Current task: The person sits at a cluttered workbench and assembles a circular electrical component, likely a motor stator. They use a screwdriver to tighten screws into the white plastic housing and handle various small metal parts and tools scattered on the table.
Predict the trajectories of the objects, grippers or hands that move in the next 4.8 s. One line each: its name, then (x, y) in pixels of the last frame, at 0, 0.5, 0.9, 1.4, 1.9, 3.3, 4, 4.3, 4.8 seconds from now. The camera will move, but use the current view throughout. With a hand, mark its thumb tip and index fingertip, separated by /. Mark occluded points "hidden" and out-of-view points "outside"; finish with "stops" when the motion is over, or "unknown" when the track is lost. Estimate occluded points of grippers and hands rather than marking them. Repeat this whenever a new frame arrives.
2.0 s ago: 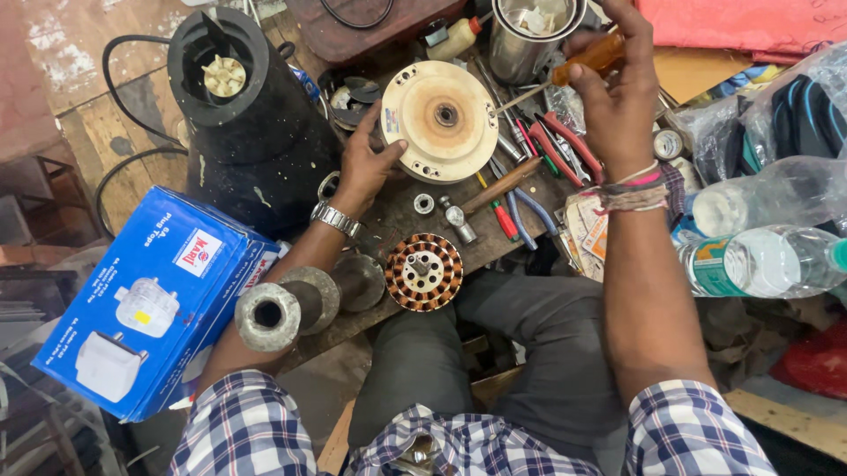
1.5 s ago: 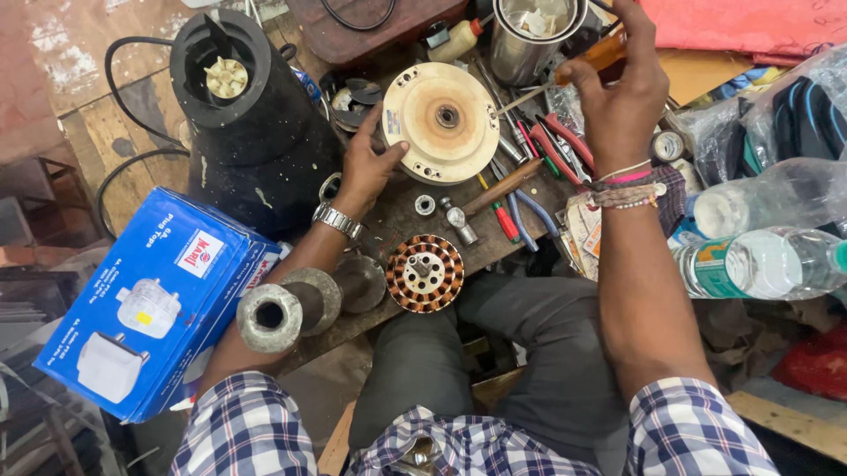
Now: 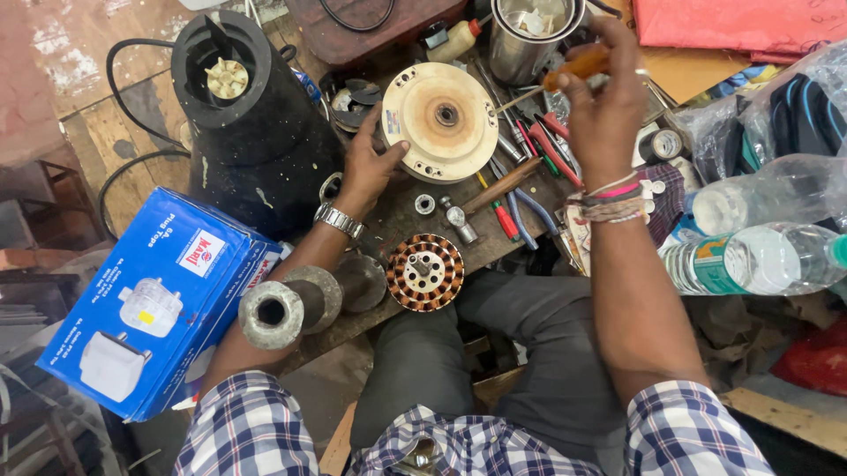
orange-handled screwdriver: (561, 77) (536, 115) (548, 115) stops
round cream motor housing: (441, 120) (444, 119) (429, 102) (439, 81) stops
copper-wound stator: (425, 272) (425, 272) (425, 272) (425, 272) (425, 272) (437, 265) (405, 188) (412, 189) (412, 189)
small steel ball bearing: (425, 204) (425, 204) (425, 204) (425, 204) (464, 171) (513, 106) stops
blue cardboard plug box: (159, 304) (159, 304) (159, 304) (159, 304) (159, 304) (193, 292) stops
left hand: (407, 146)/(382, 102) (410, 138)/(407, 135) (387, 126)/(387, 124) (380, 134)/(381, 118) (230, 215)/(240, 174) (382, 147)/(386, 130) (381, 154)/(374, 146) (384, 150)/(387, 137) (387, 150)/(385, 134)
right hand: (564, 74)/(597, 24) (549, 129)/(560, 125) (477, 170)/(476, 153) (452, 191)/(435, 163) (474, 172)/(466, 152) (426, 261)/(430, 239) (400, 183)/(417, 172) (438, 189)/(438, 159) (502, 183)/(498, 179)

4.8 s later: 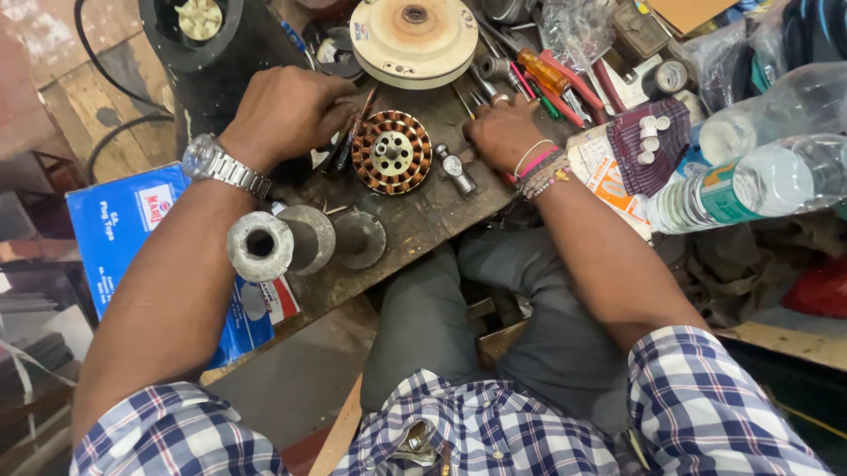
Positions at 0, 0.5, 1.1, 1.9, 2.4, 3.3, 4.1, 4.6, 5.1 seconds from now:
copper-wound stator: (392, 152) (392, 152) (374, 167) (391, 148) (382, 143) stops
wooden-handled ball-peen hammer: (484, 152) (487, 142) (496, 122) stops
black mixer grinder base: (228, 63) (228, 63) (228, 63) (228, 63) (228, 63) (253, 81) (221, 59) (192, 38) (182, 29)
left hand: (353, 109)/(350, 93) (345, 110)/(345, 98) (364, 166)/(345, 141) (356, 176)/(345, 149) (356, 148)/(352, 123) (276, 22)/outside (232, 23)/outside (186, 7)/outside unknown
right hand: (482, 140)/(478, 137) (478, 139)/(504, 123) (430, 167)/(442, 166) (439, 170)/(448, 168) (428, 181)/(436, 177) (436, 185)/(443, 183) (431, 185)/(439, 184) (427, 184)/(435, 181) (317, 183)/(318, 179)

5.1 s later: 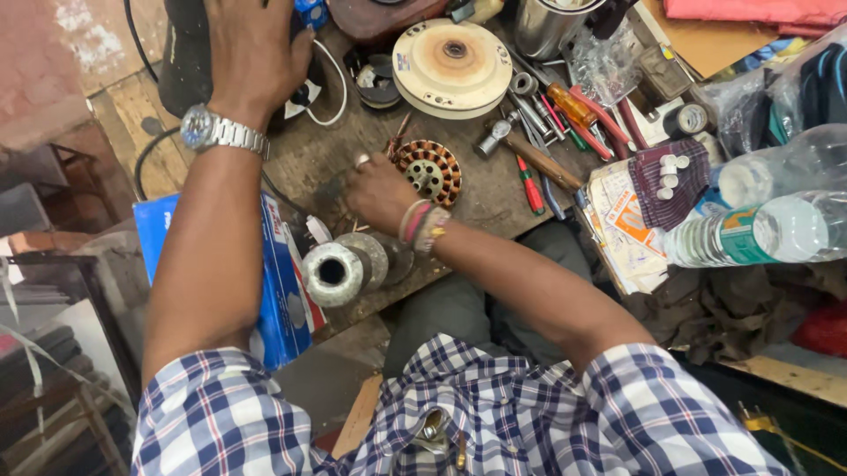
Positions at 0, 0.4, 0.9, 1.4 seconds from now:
dark-handled screwdrivers: (389, 151) (378, 151) (603, 142) (557, 118)
right hand: (358, 202)/(358, 198) (346, 196)/(348, 192) (613, 175)/(639, 151) (446, 193)/(446, 163)

